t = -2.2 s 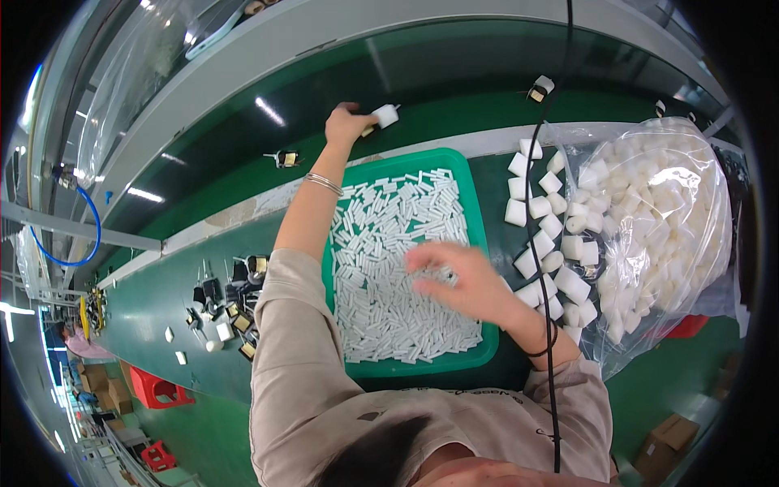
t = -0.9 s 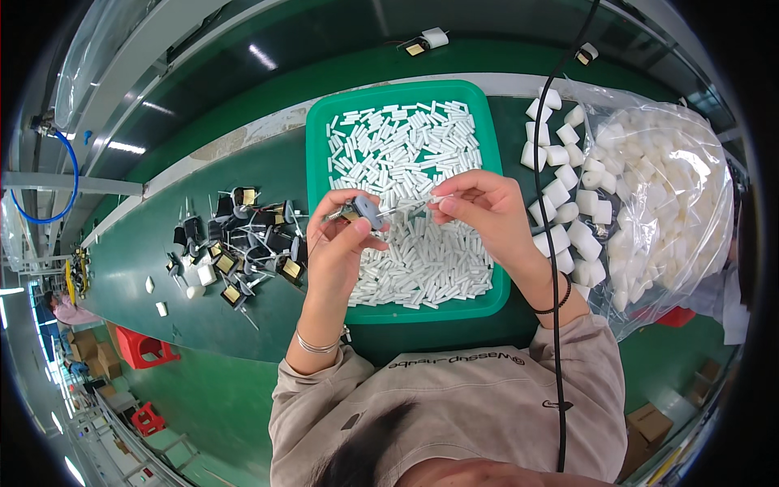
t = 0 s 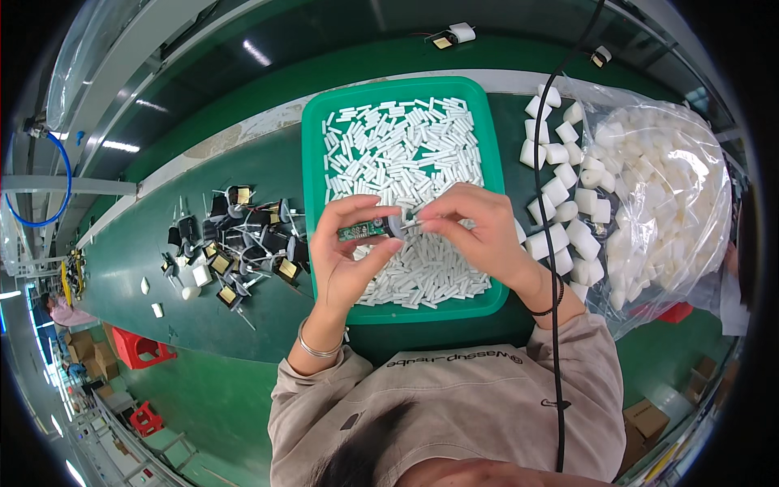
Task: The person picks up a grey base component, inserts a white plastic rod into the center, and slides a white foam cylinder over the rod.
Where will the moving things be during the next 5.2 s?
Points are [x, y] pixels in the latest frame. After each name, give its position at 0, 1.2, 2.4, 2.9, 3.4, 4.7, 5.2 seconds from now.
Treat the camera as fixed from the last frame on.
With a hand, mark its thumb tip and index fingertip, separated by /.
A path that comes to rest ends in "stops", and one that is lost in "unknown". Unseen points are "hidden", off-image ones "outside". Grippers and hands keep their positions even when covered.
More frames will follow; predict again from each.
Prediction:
grey and black base component: [375, 226] [358, 218] [373, 69] [370, 52] stops
white foam cylinder: hidden [436, 199] [399, 50] [393, 47] stops
grey and black base component: hidden hidden hidden hidden [269, 200] [362, 214] [362, 208]
left hand: [403, 238]/[375, 195] [364, 227]/[346, 197] [380, 57]/[372, 54] [290, 116]/[282, 104] [271, 201]/[271, 181] [372, 213]/[366, 192] [378, 204]/[378, 188]
right hand: [430, 221]/[429, 209] [435, 210]/[440, 179] [418, 210]/[425, 150] [420, 321]/[410, 307] [425, 239]/[421, 224] [450, 198]/[441, 182] [451, 188]/[443, 173]

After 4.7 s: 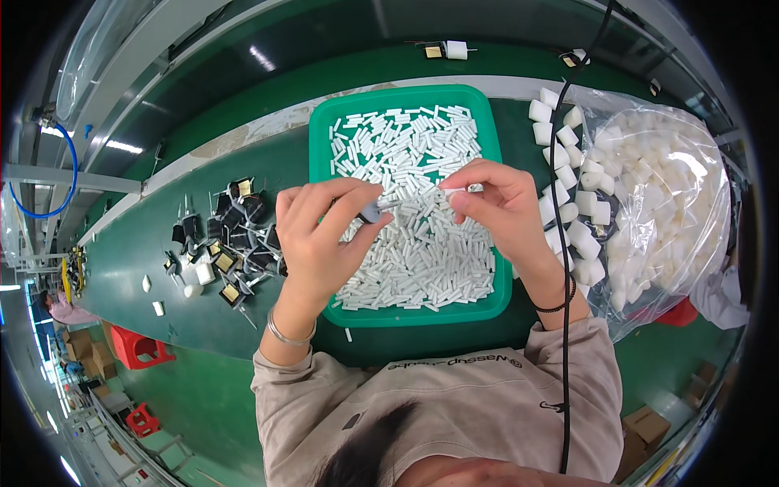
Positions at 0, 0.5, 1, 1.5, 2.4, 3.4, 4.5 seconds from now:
grey and black base component: [369, 212] [371, 199] [401, 213] [422, 193] [352, 183] [378, 225] [404, 42]
white foam cylinder: hidden hidden hidden hidden [441, 173] [409, 214] [427, 35]
grey and black base component: [159, 151] [159, 151] [159, 151] [159, 151] [159, 151] [159, 151] [229, 110]
small white rod: [454, 191] [452, 183] [431, 209] [426, 209] hidden hidden hidden
left hand: [378, 211]/[373, 190] [384, 203]/[384, 186] [413, 231]/[398, 185] [410, 214]/[401, 173] [346, 195]/[327, 163] [412, 238]/[376, 216] [235, 117]/[223, 109]
right hand: [454, 197]/[445, 181] [455, 188]/[447, 173] [448, 204]/[447, 196] [452, 216]/[447, 206] [430, 180]/[425, 163] [415, 230]/[422, 190] [424, 251]/[421, 239]

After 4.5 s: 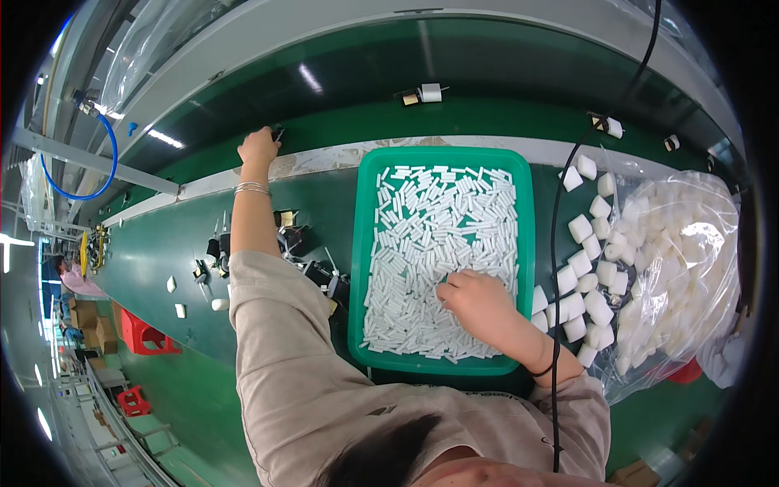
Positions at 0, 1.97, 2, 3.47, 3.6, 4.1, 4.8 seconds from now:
grey and black base component: [275, 133] [361, 283] [345, 279] [184, 273] stops
grey and black base component: hidden hidden hidden [318, 209] [381, 228] [386, 245] [388, 249]
small white rod: hidden [477, 279] [477, 278] hidden hidden [437, 272] hidden
left hand: [281, 141]/[269, 131] [375, 296]/[367, 226] [359, 287]/[355, 219] [325, 236]/[315, 195] [394, 250]/[395, 209] [398, 264]/[392, 230] [408, 261]/[397, 231]
right hand: [449, 305]/[448, 294] [479, 259]/[460, 252] [480, 258]/[460, 249] [455, 268]/[458, 260] [449, 272]/[457, 264] [445, 277]/[446, 270] [579, 222]/[582, 218]

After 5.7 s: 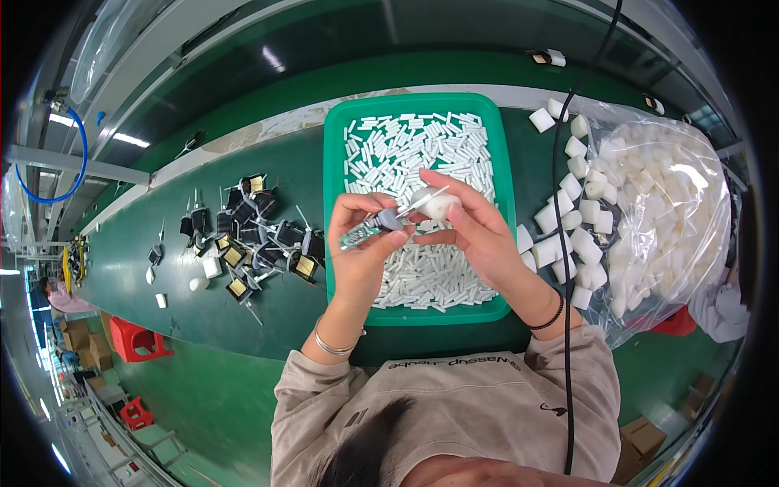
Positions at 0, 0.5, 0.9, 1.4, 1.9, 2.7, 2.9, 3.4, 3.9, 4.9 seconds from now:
grey and black base component: [375, 225] [369, 216] [379, 222] [394, 231] [398, 225] [408, 231] [414, 219] [365, 51] [496, 54] [496, 54]
white foam cylinder: [438, 205] [442, 210] [432, 225] [439, 228] [444, 219] [451, 216] [459, 213] [389, 45] [509, 54] [509, 54]
grey and black base component: [194, 141] [194, 141] [194, 141] [194, 141] [194, 141] [194, 141] [194, 141] [194, 141] [280, 75] [362, 221]
small white rod: hidden hidden hidden hidden hidden hidden hidden hidden [436, 232] [457, 222]
left hand: [404, 232]/[372, 205] [395, 222]/[368, 200] [409, 232]/[387, 203] [424, 243]/[405, 210] [432, 239]/[417, 211] [439, 234]/[425, 208] [454, 231]/[441, 196] [369, 63]/[321, 53] [259, 109]/[257, 91] [373, 231]/[359, 209]
right hand: [445, 209]/[425, 179] [446, 216]/[431, 179] [443, 226]/[451, 162] [447, 234]/[471, 143] [452, 233]/[467, 162] [462, 224]/[465, 181] [466, 218]/[471, 179] [447, 235]/[444, 211] [440, 237]/[437, 226] [460, 225]/[454, 208]

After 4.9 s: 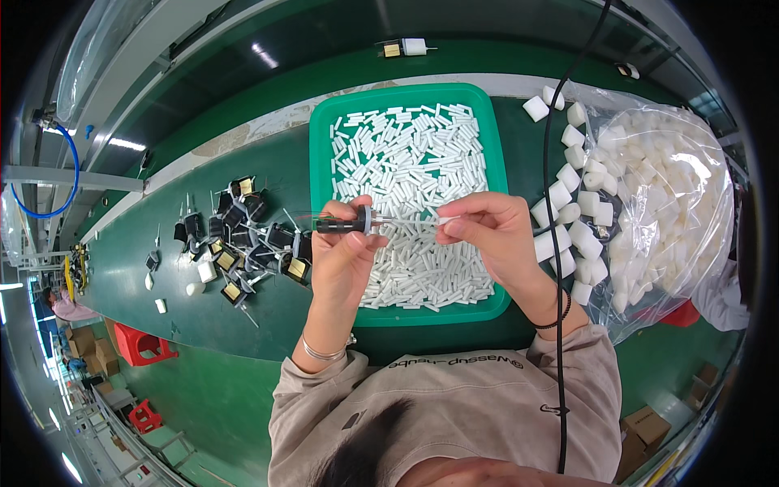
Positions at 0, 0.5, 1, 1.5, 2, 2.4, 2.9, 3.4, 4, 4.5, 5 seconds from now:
grey and black base component: [346, 223] [373, 223] [390, 231] [403, 227] [408, 198] [366, 202] [368, 234] [390, 210] [482, 51] stops
white foam cylinder: hidden hidden hidden hidden hidden [459, 191] [419, 224] [439, 202] [504, 53] stops
grey and black base component: hidden hidden hidden hidden hidden hidden hidden [242, 185] [246, 189] [248, 191] [330, 218]
small white rod: [446, 220] [436, 224] [426, 232] [420, 234] hidden hidden hidden hidden hidden hidden hidden
left hand: [358, 233]/[344, 210] [389, 239]/[364, 187] [415, 249]/[382, 212] [413, 248]/[383, 213] [386, 227]/[354, 195] [361, 232]/[324, 198] [405, 251]/[367, 217] [427, 217]/[410, 184] [308, 75]/[284, 62] [231, 197]/[242, 169] [354, 230]/[343, 194]
right hand: [449, 223]/[442, 206] [439, 223]/[438, 215] [440, 225]/[438, 216] [439, 239]/[439, 232] [559, 200]/[563, 182] [449, 214]/[447, 174] [422, 240]/[422, 198] [433, 224]/[443, 173] [430, 258]/[420, 243] [434, 218]/[432, 213] [447, 215]/[438, 203]

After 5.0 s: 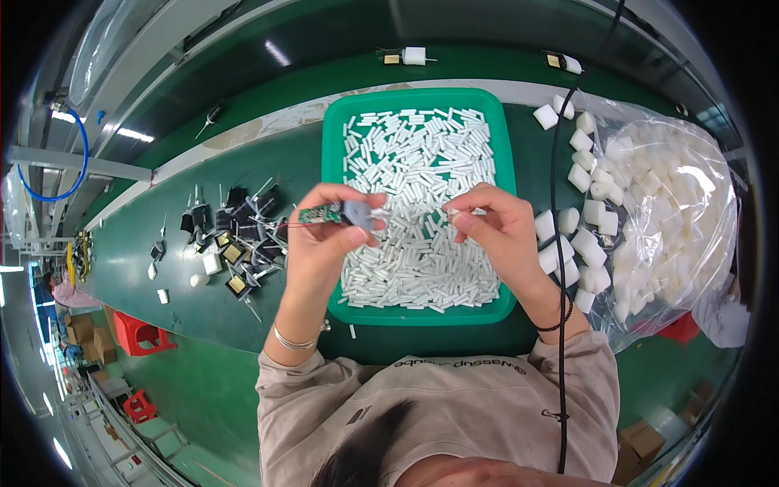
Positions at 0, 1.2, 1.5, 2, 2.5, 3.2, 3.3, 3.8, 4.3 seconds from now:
grey and black base component: [341, 214] [358, 222] [381, 240] [403, 224] [378, 215] [396, 240] [399, 242] [457, 159] [433, 38]
white foam cylinder: hidden hidden hidden hidden [534, 204] [441, 232] [446, 234] [496, 158] [455, 37]
grey and black base component: [214, 114] [214, 114] [214, 114] [214, 114] [214, 114] [214, 114] [214, 114] [214, 114] [322, 42]
small white rod: [453, 212] [446, 218] [425, 235] hidden hidden hidden hidden hidden hidden
left hand: [365, 226]/[356, 191] [383, 233]/[372, 203] [411, 251]/[405, 221] [425, 239]/[419, 213] [401, 223]/[390, 200] [424, 257]/[405, 222] [431, 256]/[413, 223] [471, 184]/[465, 156] [369, 41]/[335, 33]
right hand: [456, 216]/[448, 205] [454, 222]/[448, 206] [443, 234]/[444, 224] [460, 241]/[455, 228] [538, 219]/[537, 194] [441, 250]/[438, 212] [439, 256]/[437, 214] [482, 190]/[493, 146] [439, 254]/[437, 246]

